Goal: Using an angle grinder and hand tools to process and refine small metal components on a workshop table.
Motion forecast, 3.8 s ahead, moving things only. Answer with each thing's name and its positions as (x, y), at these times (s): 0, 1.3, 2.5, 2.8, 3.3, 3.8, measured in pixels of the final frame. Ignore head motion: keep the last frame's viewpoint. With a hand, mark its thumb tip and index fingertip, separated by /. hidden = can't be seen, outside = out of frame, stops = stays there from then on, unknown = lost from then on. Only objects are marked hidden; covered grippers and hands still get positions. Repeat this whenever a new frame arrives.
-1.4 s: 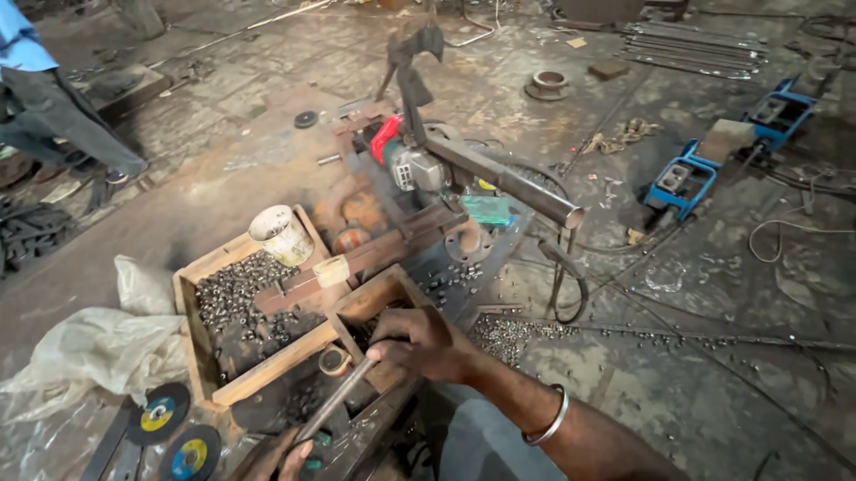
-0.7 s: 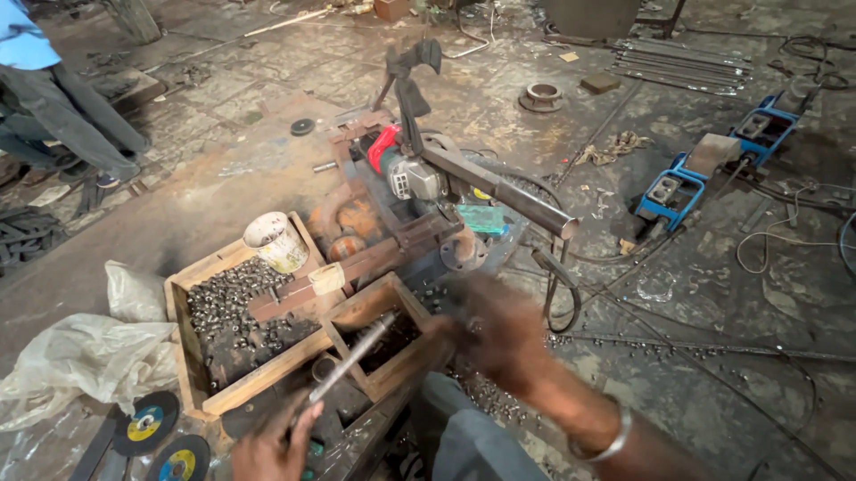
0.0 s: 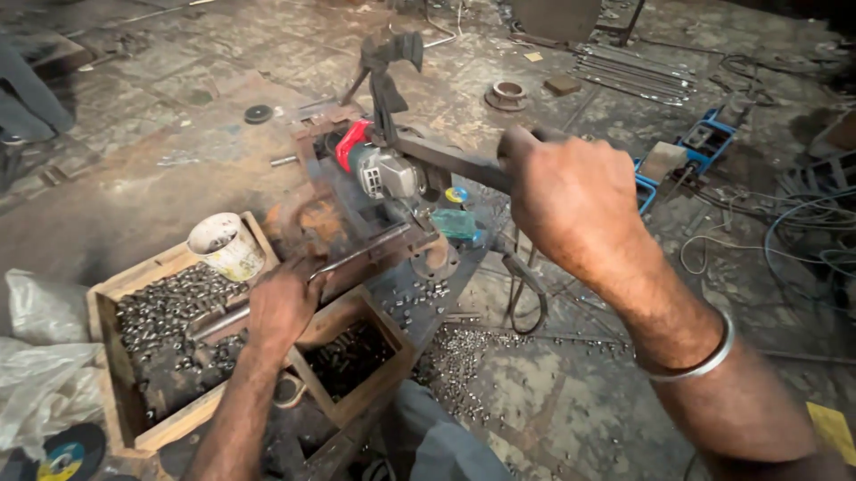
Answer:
long steel tube: (305, 281) (317, 264) (325, 272) (332, 263) stops
red and grey angle grinder with lever handle: (380, 170) (377, 188) (369, 187) stops
left hand: (325, 276)/(319, 260) (357, 257)/(336, 263) (357, 254)/(345, 255) (354, 256)/(347, 259) (369, 257)/(345, 257) (369, 254)/(349, 259)
right hand: (517, 172)/(519, 163) (497, 274)/(479, 224) (487, 274)/(476, 233) (491, 277)/(478, 225) stops

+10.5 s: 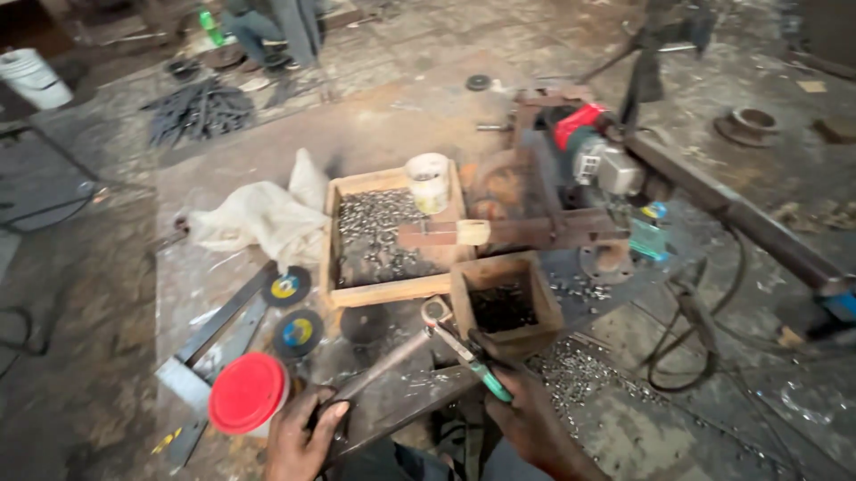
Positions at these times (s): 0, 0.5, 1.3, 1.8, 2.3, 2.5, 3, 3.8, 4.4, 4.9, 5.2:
long steel tube: (350, 390) (332, 403) (275, 434) (267, 451) (281, 436) (291, 433) (330, 413) (350, 400) (387, 389) (397, 389) (412, 387)
green-handled pliers: (475, 363) (455, 366) (436, 360) (390, 297) (373, 364) (385, 374) stops
small steel pin: hidden hidden hidden hidden hidden hidden hidden hidden (498, 325) (497, 341) (514, 345)
left hand: (342, 408)/(333, 396) (325, 418)/(313, 405) (275, 447)/(258, 438) (257, 466)/(247, 463) (272, 452)/(262, 445) (282, 450)/(272, 445) (323, 431)/(312, 423) (342, 420)/(332, 409) (380, 403)/(366, 387) (382, 406)/(368, 388) (395, 403)/(384, 384)
right hand: (491, 403)/(479, 384) (482, 407)/(455, 364) (447, 399)/(438, 391) (389, 316)/(376, 305) (375, 386)/(379, 354) (429, 319)/(433, 303) (482, 296)/(480, 297) (488, 299)/(491, 299) (504, 337)/(491, 315) (503, 347)/(487, 329) (520, 350)/(517, 336)

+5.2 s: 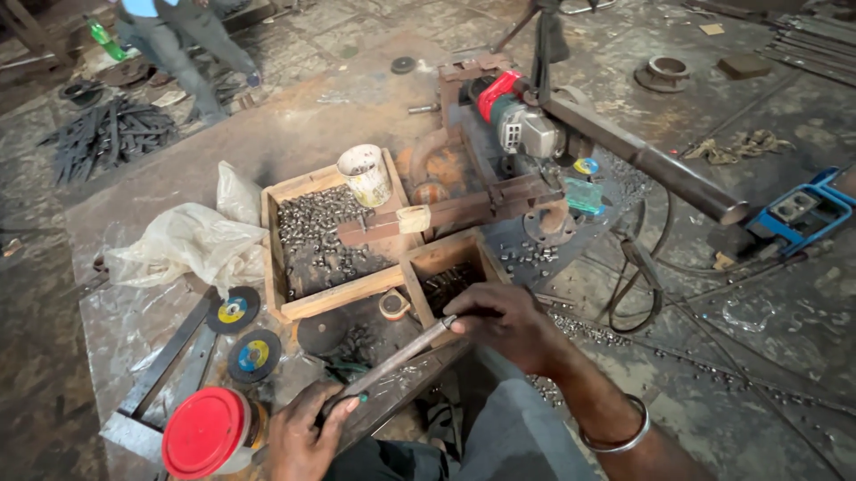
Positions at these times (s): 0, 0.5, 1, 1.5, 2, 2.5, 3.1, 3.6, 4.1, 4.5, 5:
long steel tube: (361, 383) (389, 368) (397, 362) (401, 260) (431, 210) (445, 207) (439, 208) (443, 209) (438, 215) stops
red and grey angle grinder with lever handle: (522, 127) (522, 127) (522, 127) (522, 127) (527, 125) (523, 127) (518, 142) stops
small steel pin: (449, 321) (475, 281) (496, 247) (514, 219) (544, 184) (551, 186) (548, 183) hidden hidden hidden hidden
left hand: (351, 402)/(337, 387) (373, 386)/(358, 374) (384, 377)/(370, 362) (416, 262)/(403, 250) (457, 211)/(441, 201) (460, 212)/(449, 202) (464, 204)/(457, 198) (470, 206)/(446, 211) (458, 206)/(449, 206) (472, 200)/(455, 201) (458, 203)/(449, 204)
right hand: (455, 324)/(452, 311) (484, 305)/(501, 329) (493, 312)/(506, 331) (727, 166)/(745, 184) (651, 103)/(689, 100) (637, 126)/(678, 123) (599, 222)/(623, 170) (622, 250)/(597, 228) (611, 248)/(591, 220) (612, 250)/(589, 218) (601, 253)/(595, 230)

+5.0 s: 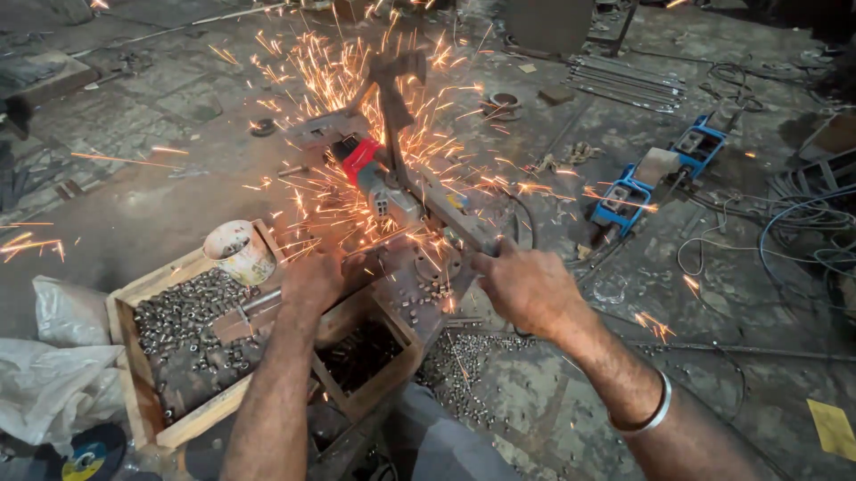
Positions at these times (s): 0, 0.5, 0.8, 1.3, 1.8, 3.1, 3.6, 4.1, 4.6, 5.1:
long steel tube: (325, 274) (326, 275) (326, 274) (325, 274) (329, 270) outside outside outside outside outside
green-handled pliers: outside outside outside outside outside outside outside (283, 467) outside outside
left hand: (347, 259)/(338, 261) (343, 261)/(342, 258) (359, 259)/(338, 264) (360, 258)/(340, 259) (358, 262)/(340, 268) outside outside outside outside outside
right hand: (482, 284)/(473, 263) (482, 286)/(472, 267) (482, 281)/(465, 256) (484, 282)/(478, 269) (479, 267)/(482, 251) (489, 279)/(497, 267) outside outside outside outside

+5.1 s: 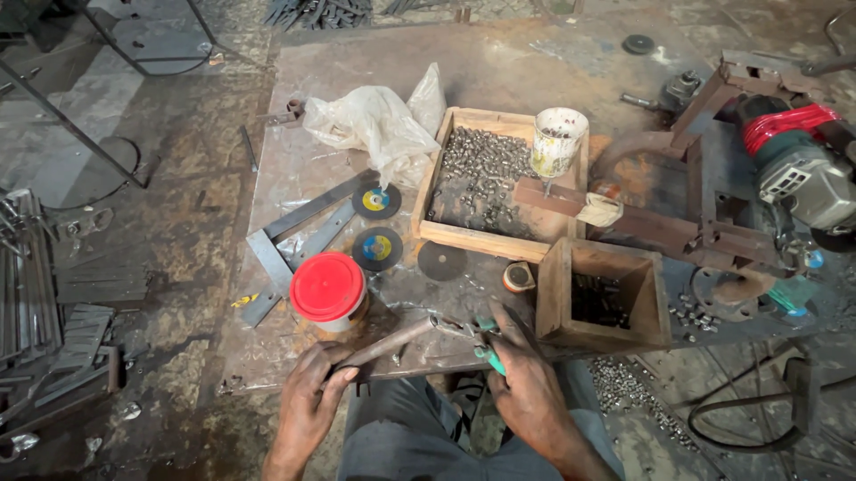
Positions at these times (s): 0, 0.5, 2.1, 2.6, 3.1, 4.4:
long steel tube: (354, 359) (351, 359) hidden hidden (354, 334) (432, 333)
green-handled pliers: (481, 339) (481, 343) (729, 303) (639, 329) (453, 324) (466, 334)
right hand: (497, 372)/(481, 328) (504, 376)/(490, 339) (712, 301)/(700, 299) (623, 334)/(616, 328) (444, 354)/(454, 334) (592, 285)/(588, 277)

